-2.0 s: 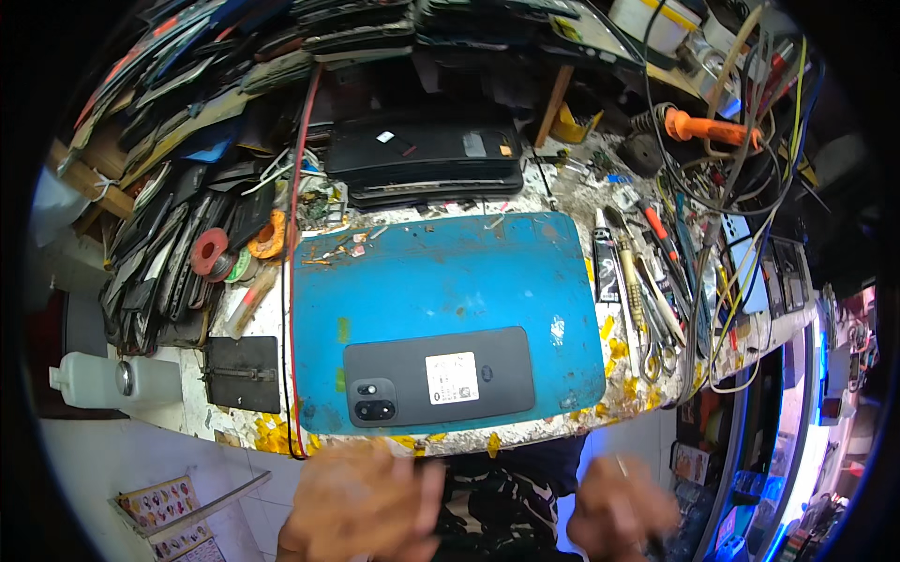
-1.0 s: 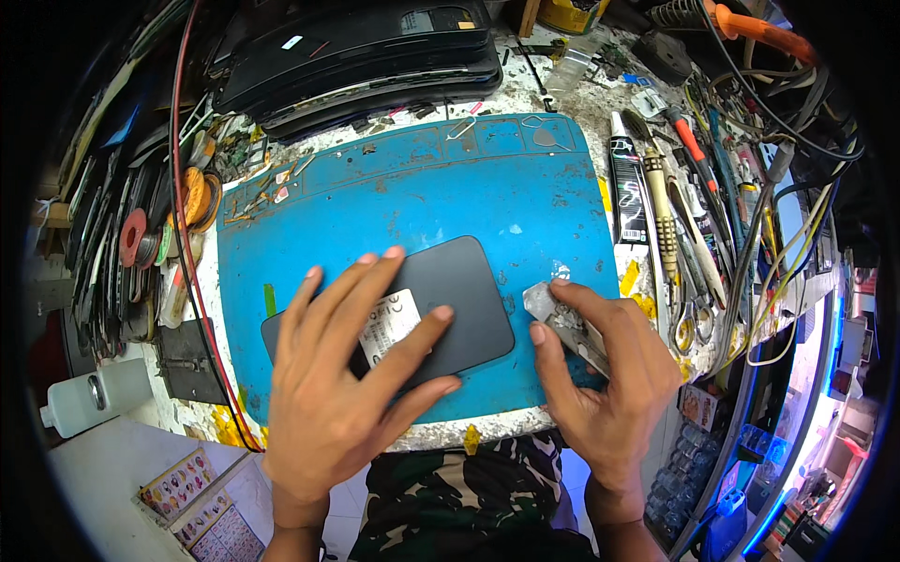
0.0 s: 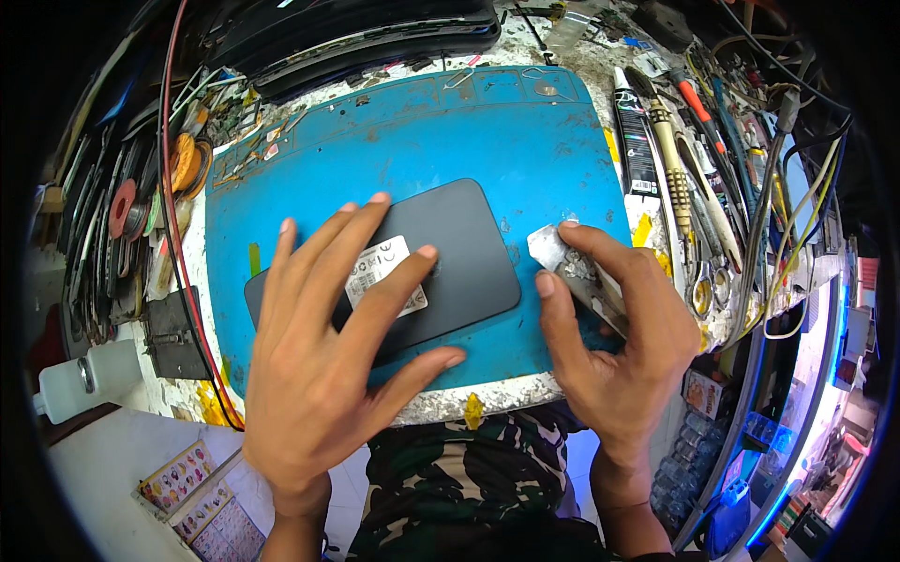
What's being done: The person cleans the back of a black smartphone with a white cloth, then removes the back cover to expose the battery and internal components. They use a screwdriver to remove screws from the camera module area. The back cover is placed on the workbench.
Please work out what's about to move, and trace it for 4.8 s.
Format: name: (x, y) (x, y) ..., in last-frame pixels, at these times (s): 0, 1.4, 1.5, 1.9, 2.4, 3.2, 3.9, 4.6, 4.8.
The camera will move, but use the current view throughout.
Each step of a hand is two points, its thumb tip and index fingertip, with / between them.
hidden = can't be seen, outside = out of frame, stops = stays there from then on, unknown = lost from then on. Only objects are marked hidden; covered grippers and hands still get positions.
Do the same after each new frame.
black smartphone: (387, 277) (315, 304) (327, 309) (362, 328) stops
black phone back cover: (387, 277) (315, 304) (327, 309) (362, 328) stops
flat metal blade pry knife: (579, 275) (448, 339) (451, 325) (484, 306) (518, 206) (472, 251) (468, 261) (457, 252) (468, 250)
left hand: (427, 356)/(414, 253) (295, 302)/(224, 257) (306, 327)/(229, 255) (360, 405)/(255, 270) (369, 405)/(272, 278) (423, 413)/(366, 293) (422, 407)/(362, 284) (423, 406)/(359, 279) (419, 407)/(347, 273)
right hand: (558, 281)/(574, 238) (401, 407)/(420, 241) (423, 393)/(430, 241) (465, 416)/(458, 247) (507, 246)/(477, 186) (486, 268)/(474, 245) (506, 276)/(474, 241) (478, 266)/(456, 238) (494, 269)/(459, 231)

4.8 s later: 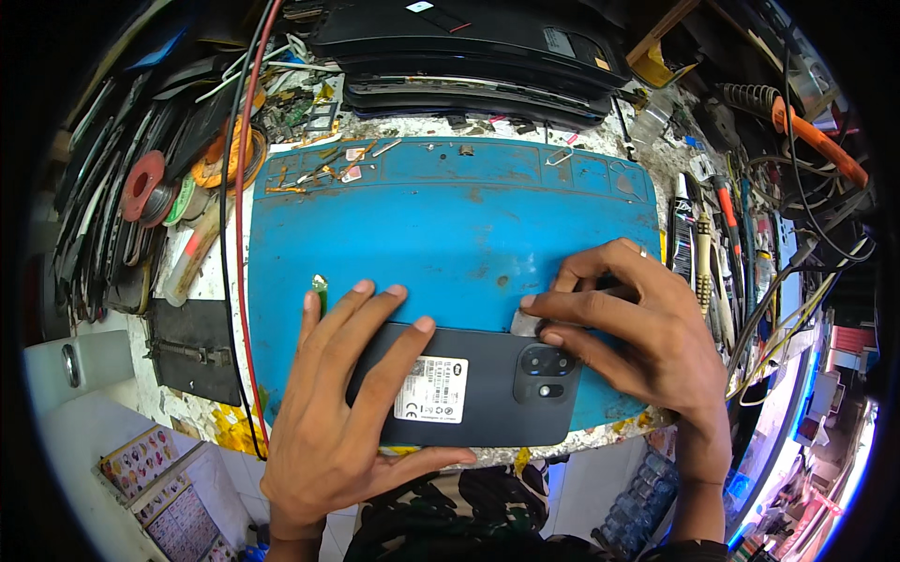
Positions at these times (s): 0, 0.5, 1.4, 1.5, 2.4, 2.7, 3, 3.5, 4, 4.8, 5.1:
black smartphone: (453, 388) (447, 384) (445, 382) (445, 382) (440, 389) (448, 382) (450, 374) (491, 332) (486, 297) (442, 321) (442, 337)
black phone back cover: (453, 388) (447, 384) (445, 382) (445, 382) (440, 389) (448, 382) (450, 374) (491, 332) (486, 297) (442, 321) (442, 337)
flat metal blade pry knife: (537, 320) (545, 309) (490, 300) (486, 300) (367, 305) (353, 305) (368, 272) (451, 209) (509, 189) (572, 293) (584, 303)
left hand: (464, 449)/(421, 324) (414, 443)/(322, 337) (416, 436)/(318, 330) (416, 436)/(317, 330) (423, 441)/(323, 330) (417, 437)/(304, 325) (410, 421)/(275, 310) (499, 426)/(392, 340) (549, 416)/(582, 363) (495, 412)/(396, 254) (474, 381)/(428, 228)
right hand: (554, 339)/(535, 304) (542, 340)/(514, 304) (506, 325)/(462, 300) (495, 326)/(453, 299) (394, 328)/(361, 302) (376, 310)/(350, 295) (371, 287)/(354, 266) (480, 228)/(421, 197) (516, 214)/(462, 176) (559, 310)/(570, 246) (581, 332)/(586, 295)

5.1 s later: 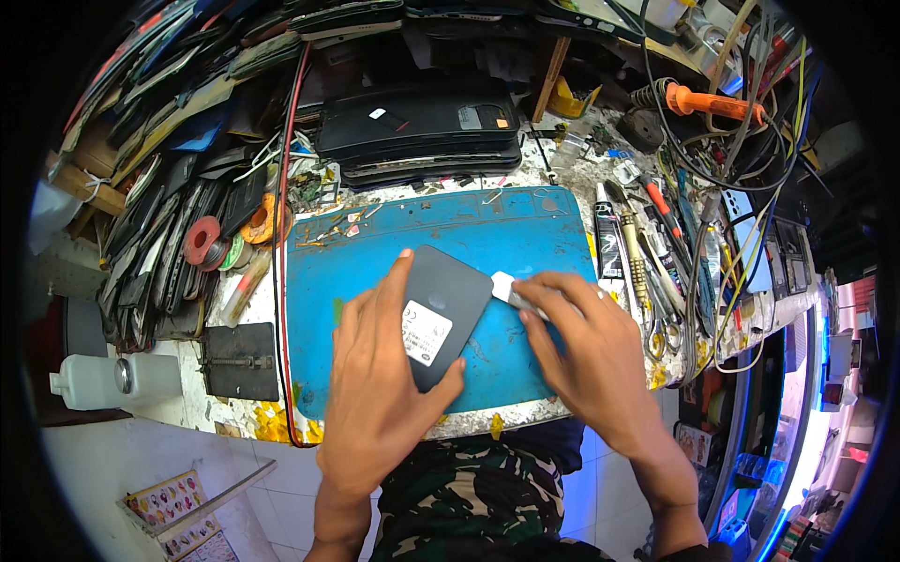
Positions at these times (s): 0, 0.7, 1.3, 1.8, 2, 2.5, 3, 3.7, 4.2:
black smartphone: (422, 333) (437, 347) (440, 346) (431, 363) (431, 371) (423, 372) stops
black phone back cover: (422, 333) (440, 347) (440, 346) (431, 363) (431, 371) (423, 372) stops
flat metal blade pry knife: (526, 298) (525, 319) (495, 288) (537, 332) (535, 326) (529, 318) (515, 314) (515, 314) (494, 314)
left hand: (453, 370)/(402, 259) (474, 370)/(451, 271) (475, 372)/(453, 275) (480, 435)/(507, 332) (435, 424)/(408, 304) (410, 425)/(336, 310) (413, 422)/(341, 312) (412, 422)/(349, 318) (413, 422)/(349, 317)
right hand: (529, 321)/(526, 291) (534, 354)/(525, 321) (522, 321)/(496, 284) (558, 356)/(542, 334) (563, 346)/(535, 331) (549, 337)/(507, 329) (532, 331)/(491, 322) (533, 336)/(493, 321) (522, 337)/(468, 323)

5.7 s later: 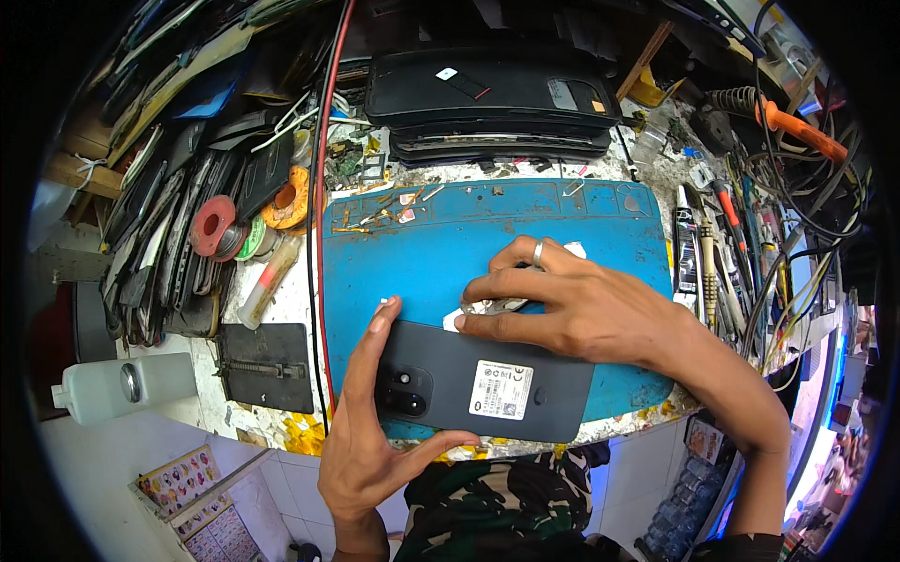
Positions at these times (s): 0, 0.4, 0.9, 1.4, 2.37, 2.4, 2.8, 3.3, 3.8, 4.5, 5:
black smartphone: (484, 385) (484, 383) (481, 379) (487, 382) (489, 347) (490, 348) (494, 349) stops
black phone back cover: (484, 385) (484, 383) (481, 379) (487, 382) (489, 347) (490, 348) (494, 349) stops
flat metal blade pry knife: (496, 306) (475, 301) (527, 311) (593, 326) (618, 398) (614, 402) (585, 401) (581, 397) (582, 399) (581, 380) (596, 350)
left hand: (470, 445)/(377, 311) (473, 445)/(374, 309) (463, 431)/(385, 305) (513, 441)/(519, 327) (483, 410)/(456, 295) (485, 412)/(455, 299) (491, 417)/(434, 307) (524, 408)/(448, 307) (520, 412)/(448, 304) (512, 413)/(451, 306) (529, 390)/(452, 288)
right hand: (514, 334)/(462, 320) (493, 334)/(436, 321) (552, 335)/(512, 321) (607, 345)/(588, 329) (601, 410)/(614, 365) (597, 413)/(611, 368) (567, 410)/(582, 362) (563, 408)/(579, 356) (563, 412)/(575, 363) (562, 385)/(579, 342) (572, 358)/(580, 307)

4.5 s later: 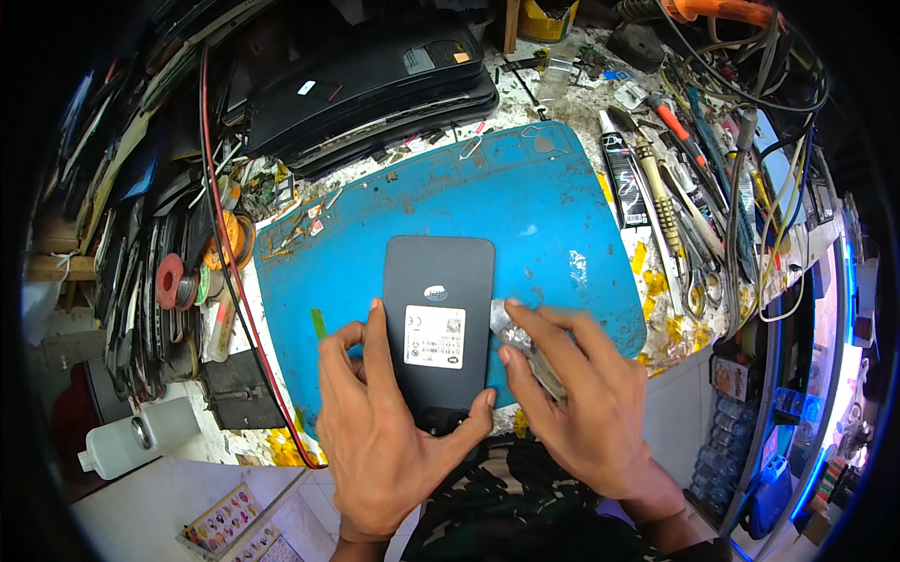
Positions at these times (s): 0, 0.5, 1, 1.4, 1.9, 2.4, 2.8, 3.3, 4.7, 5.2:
black smartphone: (435, 340) (435, 338) (433, 344) (468, 329) (513, 335) (503, 341) (505, 338) (548, 437) (330, 472) (328, 473)
black phone back cover: (435, 340) (435, 338) (433, 337) (455, 359) (476, 409) (447, 404) (437, 405) (497, 455) (361, 414) (370, 405)
flat metal blade pry knife: (529, 350) (539, 313) (535, 318) (583, 270) (599, 289) (594, 297) (595, 288) (591, 300) (477, 398) (438, 490)
left hand: (471, 395)/(372, 301) (484, 368)/(371, 283) (486, 327)/(378, 237) (509, 366)/(391, 260) (568, 400)/(411, 371) (558, 412)/(391, 329) (545, 416)/(396, 311) (539, 462)/(530, 394) (445, 500)/(347, 462) (417, 514)/(366, 447)
right hand: (510, 359)/(515, 308) (517, 328)/(509, 271) (516, 327)/(508, 276) (557, 285)/(537, 251) (603, 348)/(568, 308) (575, 384)/(565, 314) (584, 366)/(565, 306) (528, 418)/(542, 274) (444, 457)/(425, 426) (466, 492)/(429, 475)

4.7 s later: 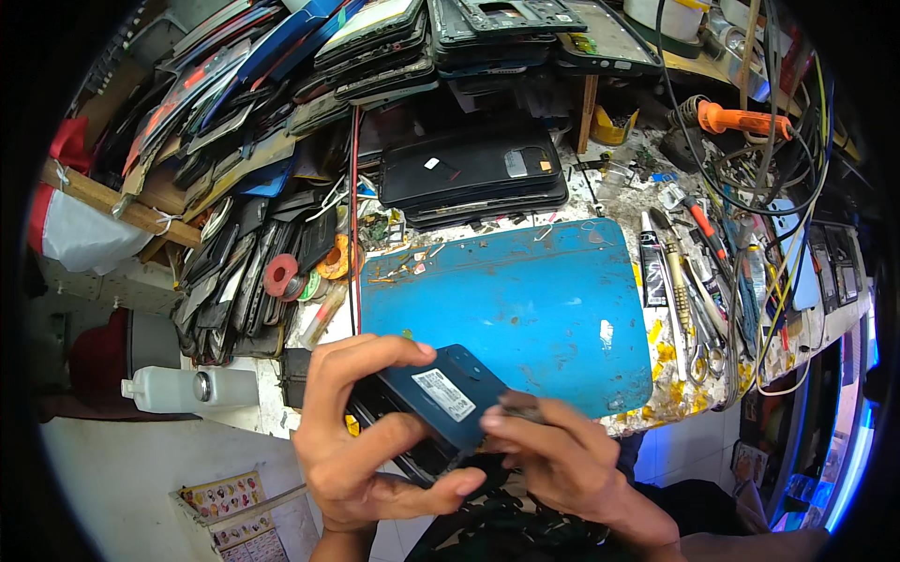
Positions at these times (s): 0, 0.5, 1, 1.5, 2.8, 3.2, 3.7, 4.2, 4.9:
black smartphone: (411, 430) (409, 431) (435, 412) (448, 394) (419, 422) (411, 438) (391, 452) (416, 435) (417, 424)
black phone back cover: (444, 395) (450, 391) (474, 361) (481, 347) (514, 313) (488, 340) (428, 414) (469, 343) (518, 286)
flat metal blade pry knife: (517, 410) (476, 469) (495, 422) hidden (602, 352) stops
left hand: (485, 463)/(424, 427) (461, 474)/(441, 418) (479, 455)/(460, 363) (501, 446)/(467, 338) (473, 488)/(334, 367) (477, 490)/(377, 372) (486, 470)/(359, 363) (479, 483)/(430, 373) (462, 458)/(422, 372)
right hand: (482, 453)/(480, 417) (493, 479)/(474, 452) (510, 445)/(506, 418) (563, 414)/(564, 379) (481, 336)/(479, 361) (467, 367)/(470, 375) (483, 434)/(479, 379) (501, 400)/(511, 394) (522, 370)/(539, 382)

